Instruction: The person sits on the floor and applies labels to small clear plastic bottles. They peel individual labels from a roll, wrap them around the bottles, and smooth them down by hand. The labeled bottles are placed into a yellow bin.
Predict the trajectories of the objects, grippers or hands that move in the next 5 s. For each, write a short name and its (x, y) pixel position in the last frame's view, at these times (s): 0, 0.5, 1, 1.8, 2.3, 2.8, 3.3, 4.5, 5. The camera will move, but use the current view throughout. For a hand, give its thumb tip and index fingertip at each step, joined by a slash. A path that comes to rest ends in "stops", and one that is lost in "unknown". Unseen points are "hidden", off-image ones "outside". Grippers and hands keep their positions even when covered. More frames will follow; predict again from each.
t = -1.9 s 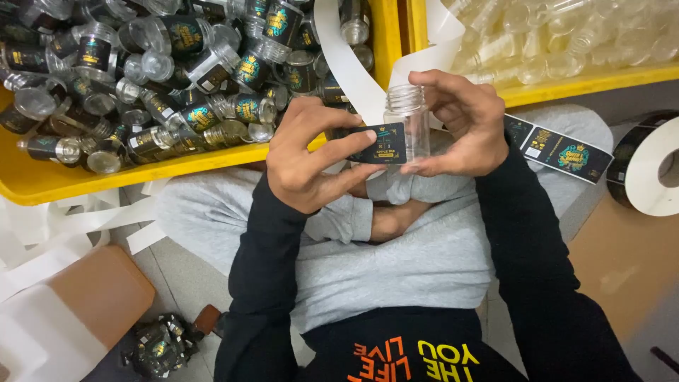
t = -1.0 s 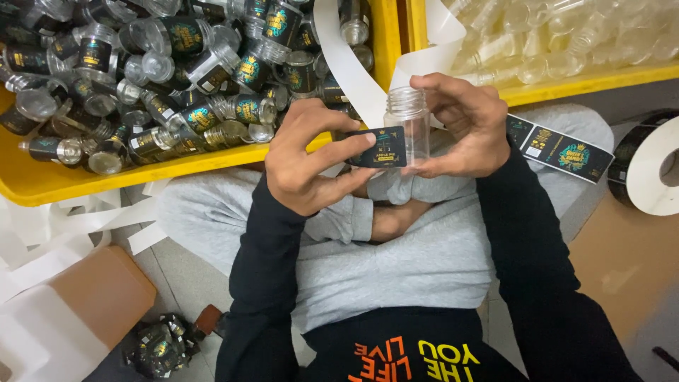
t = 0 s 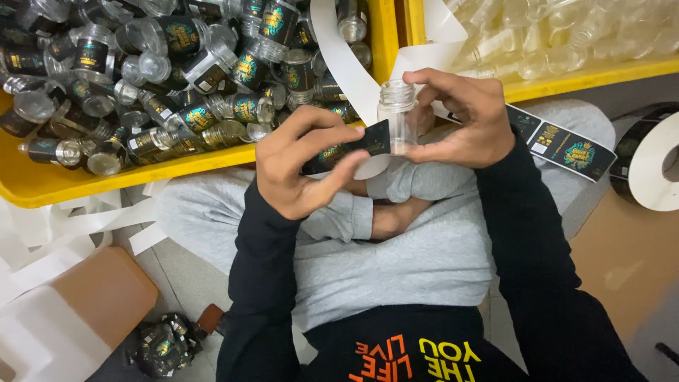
clear plastic bottle: (398, 118) (411, 114) (400, 132) (402, 130) (403, 134) (398, 158) (409, 156) (411, 126) (401, 159)
black printed label: (345, 151) (338, 160) (357, 162) (360, 155) (359, 153) (367, 166) (378, 161) (385, 137) (396, 169)
left hand: (363, 156)/(359, 132) (350, 168)/(340, 146) (369, 171)/(364, 152) (372, 162)/(368, 144) (371, 158)/(367, 139) (378, 177)/(368, 143) (379, 168)/(366, 160) (363, 139)/(359, 129) (374, 151)/(368, 146)
right hand: (399, 149)/(409, 76) (408, 151)/(420, 69) (407, 168)/(404, 88) (408, 166)/(410, 88) (408, 171)/(410, 91) (409, 189)/(402, 114) (406, 195)/(416, 106) (394, 141)/(410, 95) (384, 181)/(407, 137)

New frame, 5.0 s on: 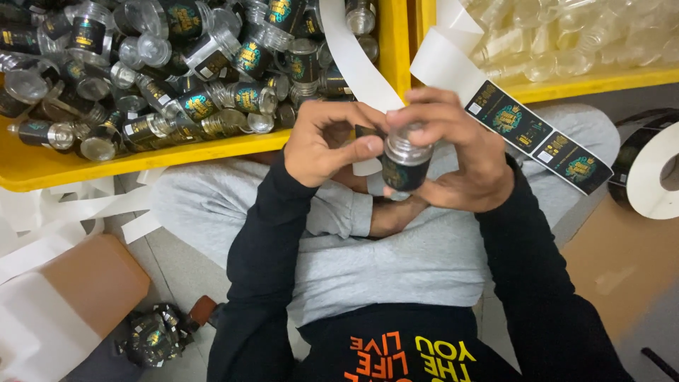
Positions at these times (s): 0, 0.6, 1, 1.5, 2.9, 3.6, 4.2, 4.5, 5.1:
clear plastic bottle: (406, 159) (409, 166) (410, 146) (410, 161) (392, 149) (390, 140) (391, 141) (392, 152) (382, 152)
black printed label: (401, 170) (409, 184) (405, 161) (410, 176) (392, 155) (390, 147) (392, 153) (392, 162) (383, 161)
left hand: (379, 151)/(373, 146) (387, 186)/(402, 134) (389, 162)/(392, 124) (386, 148)/(376, 136) (416, 191)/(380, 110) (412, 160)/(377, 123) (401, 150)/(385, 115) (397, 203)/(387, 116) (392, 146)/(381, 116)
right hand: (387, 182)/(414, 137) (386, 191)/(412, 125) (394, 154)/(415, 131) (401, 180)/(411, 141) (381, 183)/(383, 107) (389, 172)/(380, 104) (374, 183)/(389, 87) (384, 176)/(390, 110) (375, 173)/(372, 122)

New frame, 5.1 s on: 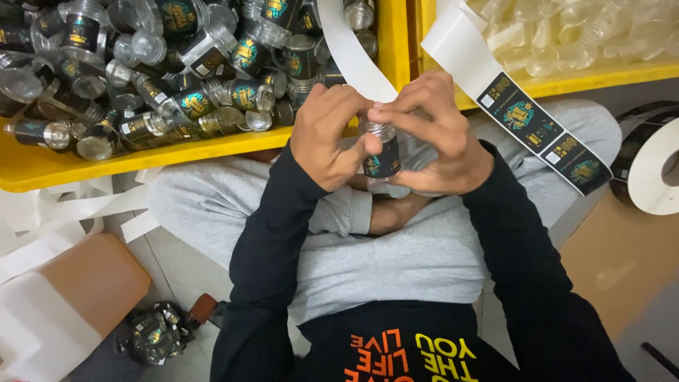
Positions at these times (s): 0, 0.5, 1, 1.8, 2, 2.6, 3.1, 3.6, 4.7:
clear plastic bottle: (380, 149) (378, 143) (381, 145) (377, 144) (349, 148) hidden hidden hidden hidden
black printed label: (381, 158) (379, 152) (383, 153) (381, 158) (351, 153) hidden hidden hidden hidden
black printed label: (519, 115) (519, 115) (519, 115) (519, 115) (519, 115) (519, 115) (525, 106) (525, 100) (370, 129)
long strip of labels on white backing: (552, 143) (552, 143) (552, 143) (552, 143) (552, 143) (552, 143) (554, 141) (558, 132) (426, 135)
left hand: (390, 143)/(378, 112) (408, 164)/(381, 110) (406, 184)/(382, 104) (392, 144)/(379, 113) (340, 131)/(353, 108) (332, 108)/(344, 62) (356, 124)/(358, 87) (366, 129)/(367, 91) (340, 131)/(318, 101)
right hand: (373, 169)/(370, 117) (376, 161)/(366, 117) (376, 170)/(369, 114) (378, 175)/(383, 95) (394, 185)/(403, 85) (405, 156)/(406, 104) (494, 129)/(563, 68) (513, 129)/(554, 80) (398, 158)/(402, 88)

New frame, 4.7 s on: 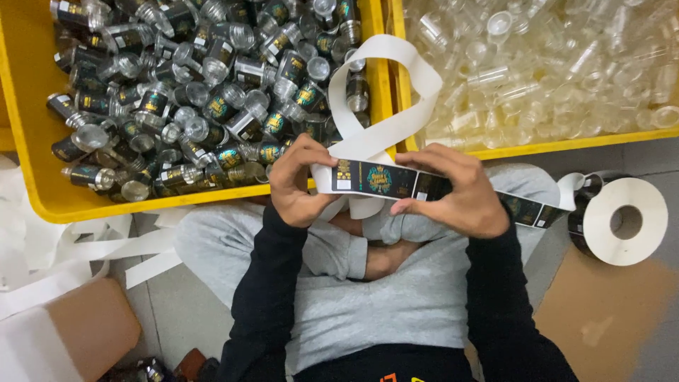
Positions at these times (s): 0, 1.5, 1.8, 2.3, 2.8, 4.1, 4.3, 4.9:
black printed label: (377, 179) (355, 160) (365, 158) (393, 173) (408, 163) (399, 169) (383, 182) (360, 165)
long strip of labels on white backing: (415, 186) (396, 194) (398, 194) (406, 190) (409, 191) (406, 188) (409, 181) (428, 151)
left hand: (351, 185)/(337, 163) (383, 190)/(373, 169) (385, 192)/(383, 174) (390, 198)/(388, 175) (387, 199)/(389, 179) (378, 194)/(383, 182) (371, 190)/(375, 179) (335, 180)/(336, 167)
right hand: (394, 208)/(397, 157) (399, 185)/(392, 182) (393, 188)/(388, 185) (389, 186)/(392, 185) (388, 188)/(391, 189) (390, 179)/(396, 180) (399, 172)/(403, 172) (428, 138)/(439, 137)

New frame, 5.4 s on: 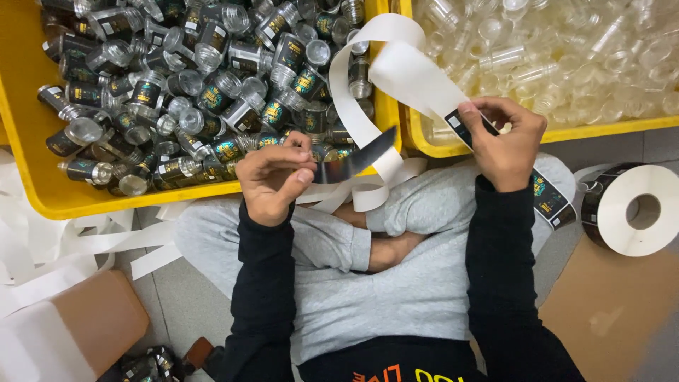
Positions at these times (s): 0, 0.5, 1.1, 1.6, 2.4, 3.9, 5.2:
black printed label: (353, 160) (348, 160) (363, 165) (363, 173) (375, 180) (341, 170) (349, 166)
long strip of labels on white backing: (455, 120) (389, 213) (459, 185) stops
left hand: (311, 171)/(308, 158) (298, 165)/(291, 149) (320, 166)/(314, 152) (327, 171)/(324, 152) (358, 198)/(342, 156) (337, 192)/(318, 146) (353, 183)/(336, 143)
right hand: (462, 107)/(471, 105) (399, 212)/(387, 214) (378, 189)/(397, 131) (379, 184)/(385, 151) (384, 184)/(377, 164) (502, 80)/(532, 32) (421, 126)/(391, 152)

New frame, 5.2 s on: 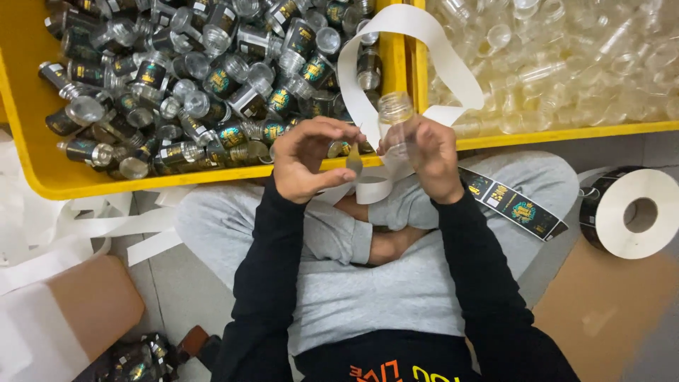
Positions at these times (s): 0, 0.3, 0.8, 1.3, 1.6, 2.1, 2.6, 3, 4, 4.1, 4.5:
black printed label: (354, 159) (358, 148) (352, 157) (356, 154) (357, 161) (359, 172) (359, 172) (362, 169) (377, 102) (378, 110) (377, 129)
clear plastic bottle: (398, 129) (382, 131) (388, 142) (389, 152) (388, 156) (394, 151) (401, 146) (393, 148) (410, 100) (402, 103) (409, 120)
left hand: (358, 177)/(343, 136) (362, 178)/(351, 139) (359, 180)/(349, 140) (360, 184)/(349, 145) (360, 190)/(350, 147) (361, 194)/(350, 151) (363, 193)/(353, 152) (365, 197)/(357, 155) (367, 136)/(375, 100) (367, 132)/(379, 108) (367, 148)/(378, 129)
right hand: (428, 121)/(396, 147) (403, 120)/(381, 161) (398, 171)/(403, 102) (378, 188)/(391, 119) (375, 185)/(384, 121) (375, 179)/(395, 105) (382, 182)/(405, 102) (378, 178)/(399, 107) (400, 141)/(418, 58) (397, 145)/(418, 58) (401, 159)/(421, 82)

